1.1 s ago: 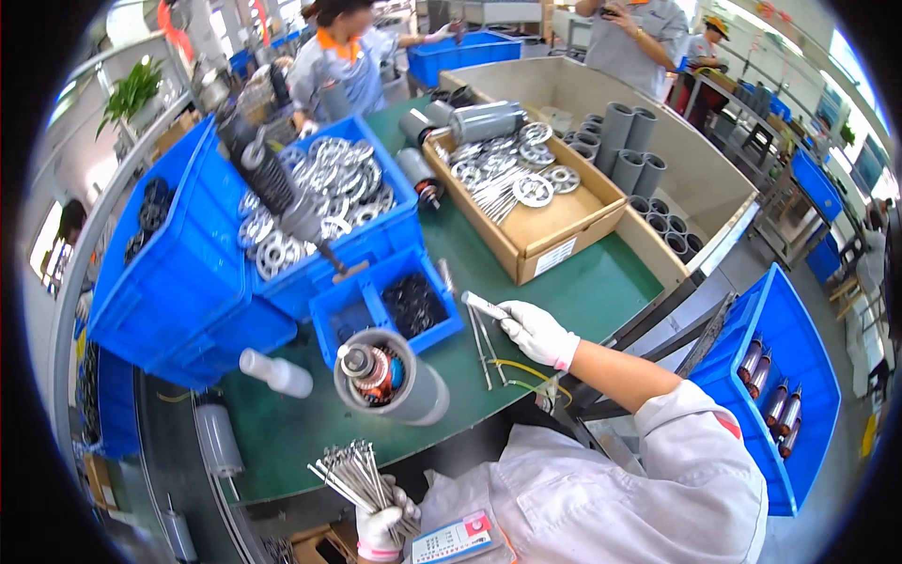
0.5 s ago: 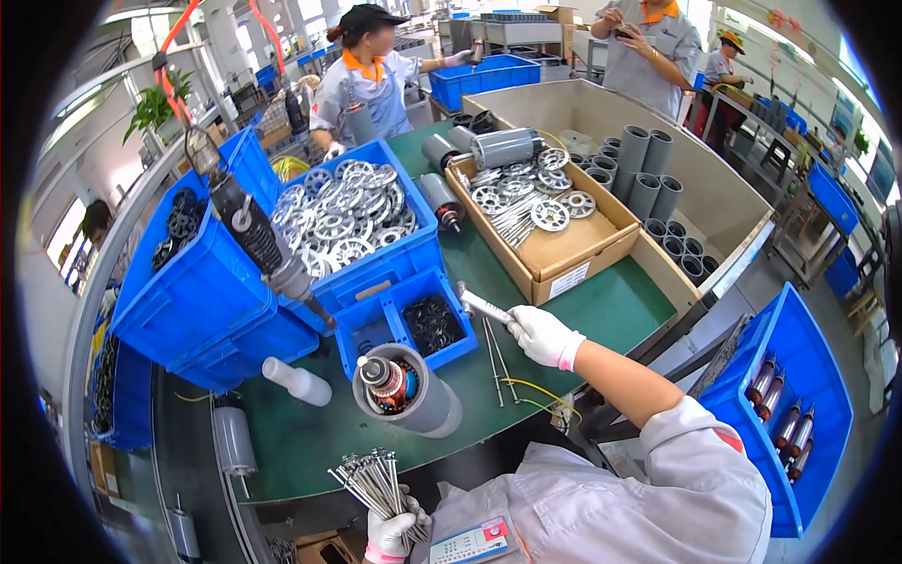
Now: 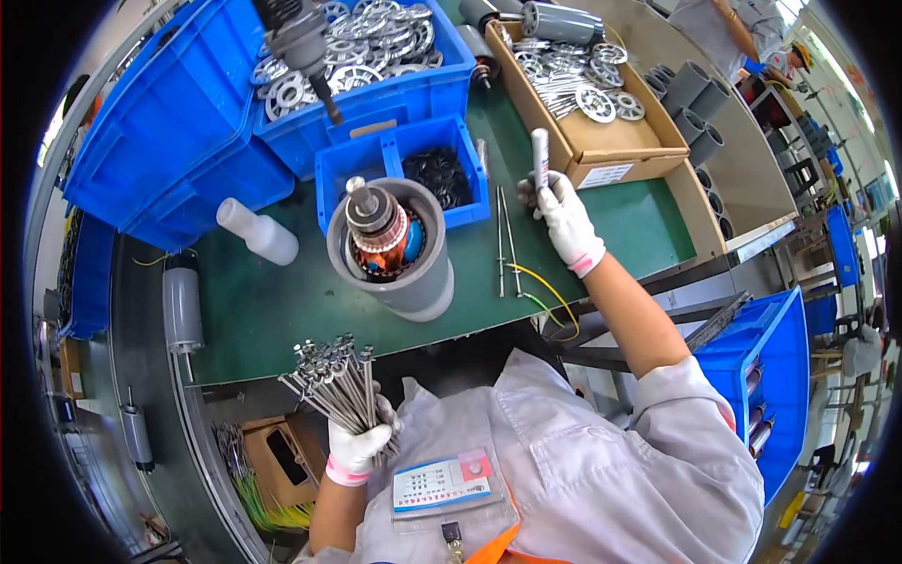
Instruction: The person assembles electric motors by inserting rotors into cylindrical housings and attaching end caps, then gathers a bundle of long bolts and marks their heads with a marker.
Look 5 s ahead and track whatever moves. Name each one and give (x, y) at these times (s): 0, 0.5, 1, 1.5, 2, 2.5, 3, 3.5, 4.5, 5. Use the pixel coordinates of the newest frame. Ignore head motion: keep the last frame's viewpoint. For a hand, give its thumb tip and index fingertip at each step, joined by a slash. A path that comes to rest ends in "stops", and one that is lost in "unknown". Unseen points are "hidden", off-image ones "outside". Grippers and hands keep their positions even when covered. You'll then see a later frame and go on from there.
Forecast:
white paint marker with blue tip: (541, 166) (618, 302) (567, 346) (584, 343) (579, 403) (553, 393) (511, 351) (518, 332) (491, 286) (473, 296)
bundle of long steel bolts: (342, 395) (421, 438) (410, 452) (417, 442) (444, 429) (447, 424) (445, 428) (441, 433) (446, 435) (453, 440)
left hand: (389, 432)/(372, 385) (439, 439)/(431, 402) (445, 460)/(448, 423) (457, 455)/(467, 417) (477, 457)/(488, 413) (484, 450)/(498, 405) (478, 452)/(482, 402) (473, 463)/(485, 416) (467, 464)/(480, 418) (465, 465)/(479, 421)
right hand: (538, 185)/(529, 178) (570, 369)/(553, 343) (501, 426)/(495, 401) (516, 419)/(498, 406) (480, 469)/(471, 445) (463, 459)/(453, 440) (449, 428)/(435, 410) (458, 416)/(440, 395) (456, 373)/(449, 355) (426, 384)/(425, 357)

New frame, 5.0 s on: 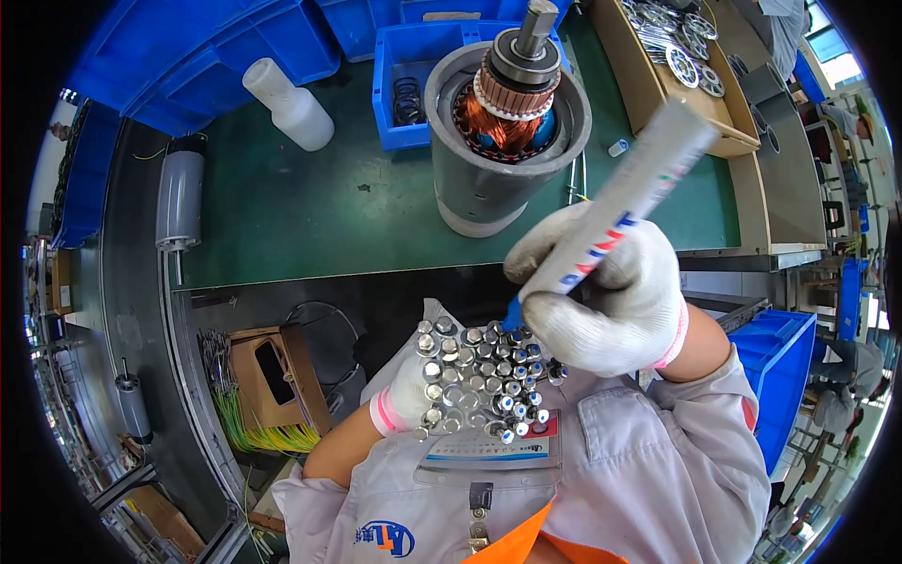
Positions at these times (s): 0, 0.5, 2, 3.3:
white paint marker with blue tip: (609, 214) (624, 268) (664, 345) (623, 346)
bundle of long steel bolts: (479, 378) (473, 379) (484, 363) (481, 346)
left hand: (488, 409)/(511, 360) (488, 409)/(509, 359) (498, 414)/(507, 365) (509, 399)/(511, 342)
right hand: (521, 317)/(525, 280) (526, 366)/(511, 341) (525, 426)/(517, 403) (473, 432)/(452, 410)

